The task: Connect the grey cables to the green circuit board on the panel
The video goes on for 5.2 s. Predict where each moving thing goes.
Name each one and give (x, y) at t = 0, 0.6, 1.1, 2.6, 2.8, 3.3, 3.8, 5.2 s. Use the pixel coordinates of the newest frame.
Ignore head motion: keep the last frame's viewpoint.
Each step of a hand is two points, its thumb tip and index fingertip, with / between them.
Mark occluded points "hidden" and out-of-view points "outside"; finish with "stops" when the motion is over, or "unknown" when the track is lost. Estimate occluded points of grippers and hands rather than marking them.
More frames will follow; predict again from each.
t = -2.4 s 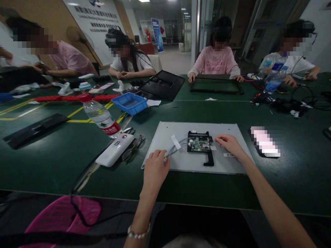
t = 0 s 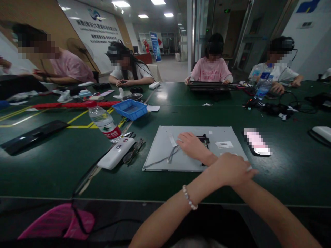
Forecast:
left hand: (256, 176)/(244, 171) (270, 208)/(252, 197) unknown
right hand: (183, 145)/(178, 145) (174, 152)/(171, 153) unknown

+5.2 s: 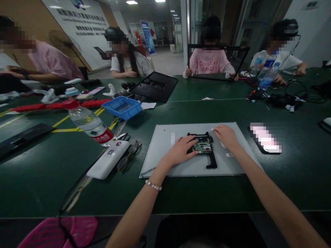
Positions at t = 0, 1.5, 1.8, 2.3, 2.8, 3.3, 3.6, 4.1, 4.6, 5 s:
long white tape strip: (173, 138) (173, 138) (173, 138) (173, 140) (174, 141) (179, 142) (179, 151) (177, 146) (178, 147) (179, 152)
small square of white tape: (213, 130) (202, 133) stops
left hand: (197, 152)/(200, 141) (198, 152)/(199, 141) (198, 152)/(200, 141) (186, 139)/(188, 130) (172, 138)/(175, 133) (175, 132)/(175, 133) (178, 141)/(178, 142) (177, 141)/(179, 137) (181, 147)/(180, 146) (180, 153)/(180, 145)
right hand: (216, 131)/(213, 132) (207, 134)/(202, 133) (204, 135)/(200, 135) (207, 134)/(202, 133) (209, 135)/(204, 134) (199, 143)/(192, 138) (186, 165)/(178, 154) (183, 174)/(177, 162) (183, 174)/(178, 162) (194, 165)/(187, 158)

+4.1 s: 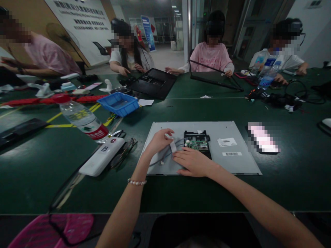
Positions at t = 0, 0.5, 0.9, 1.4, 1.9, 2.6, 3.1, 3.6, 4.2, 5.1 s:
short white tape strip: (224, 143) (224, 143) (224, 143) (221, 142) (221, 143) (213, 147) stops
left hand: (173, 139)/(175, 135) (177, 146)/(176, 144) (176, 151)/(176, 143) (190, 145)/(189, 137) (206, 162)/(211, 149) (207, 161)/(209, 147) (209, 159)/(211, 149) stops
right hand: (178, 173)/(172, 161) (177, 173)/(173, 161) (189, 164)/(182, 157) (224, 142)/(222, 138) (225, 144)/(222, 141) (214, 147)/(211, 134) (213, 146)/(209, 136) (212, 144)/(208, 142) (212, 148)/(209, 144) (213, 149)/(209, 143)

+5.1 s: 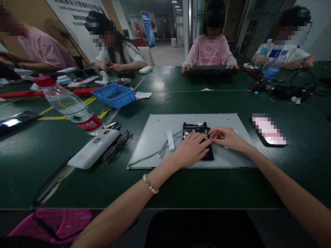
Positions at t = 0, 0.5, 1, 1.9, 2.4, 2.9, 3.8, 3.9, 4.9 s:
short white tape strip: (212, 139) (212, 139) (212, 139) hidden hidden (224, 136) stops
small square of white tape: (200, 123) (200, 123) (200, 123) (200, 123) (202, 123) (213, 122) (214, 122) (214, 122) (210, 120)
left hand: (208, 149)/(212, 141) (209, 149)/(213, 140) (170, 123)/(170, 122) (169, 127)/(170, 119) (190, 138)/(193, 130) (191, 143)/(194, 131) (189, 145)/(192, 141) (189, 145)/(191, 141) (189, 148)/(191, 138)
right hand: (213, 141)/(209, 135) (213, 140)/(209, 134) (213, 141)/(209, 133) (211, 127)/(206, 121) (205, 121)/(201, 122) (216, 122)/(210, 121) (214, 123)/(212, 123) (214, 122)/(212, 123) (211, 121)/(208, 121)

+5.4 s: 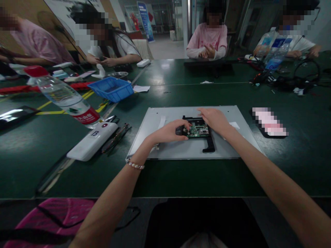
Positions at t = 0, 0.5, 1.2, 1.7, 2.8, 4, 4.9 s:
long white tape strip: (162, 122) (162, 122) (162, 122) (161, 124) (168, 131) (169, 136) (169, 137)
left hand: (187, 139)/(191, 132) (187, 139)/(191, 131) (188, 137)/(191, 132) (160, 116)/(161, 110) (168, 128)/(169, 127) (170, 135)/(172, 131) (174, 135)/(174, 130)
right hand: (203, 115)/(198, 112) (202, 116)/(202, 120) (201, 117)/(200, 120) (204, 114)/(200, 116) (173, 147)/(169, 143) (173, 151)/(170, 148) (178, 147)/(171, 147)

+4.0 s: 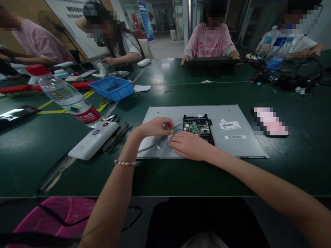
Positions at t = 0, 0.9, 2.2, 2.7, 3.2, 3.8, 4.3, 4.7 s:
long white tape strip: (170, 135) (170, 136) (169, 128) stops
short white tape strip: (225, 125) (225, 125) (224, 125) (215, 129) (214, 130) stops
left hand: (171, 134)/(173, 130) (175, 134)/(175, 129) (202, 142)/(208, 129) (201, 139)/(209, 130) (199, 135)/(208, 130) stops
right hand: (174, 150)/(170, 147) (179, 146)/(172, 146) (227, 125)/(224, 125) (217, 130)/(214, 129) (213, 131)/(212, 131) (216, 130)/(214, 130) (214, 129)/(212, 129) (215, 134)/(212, 132)

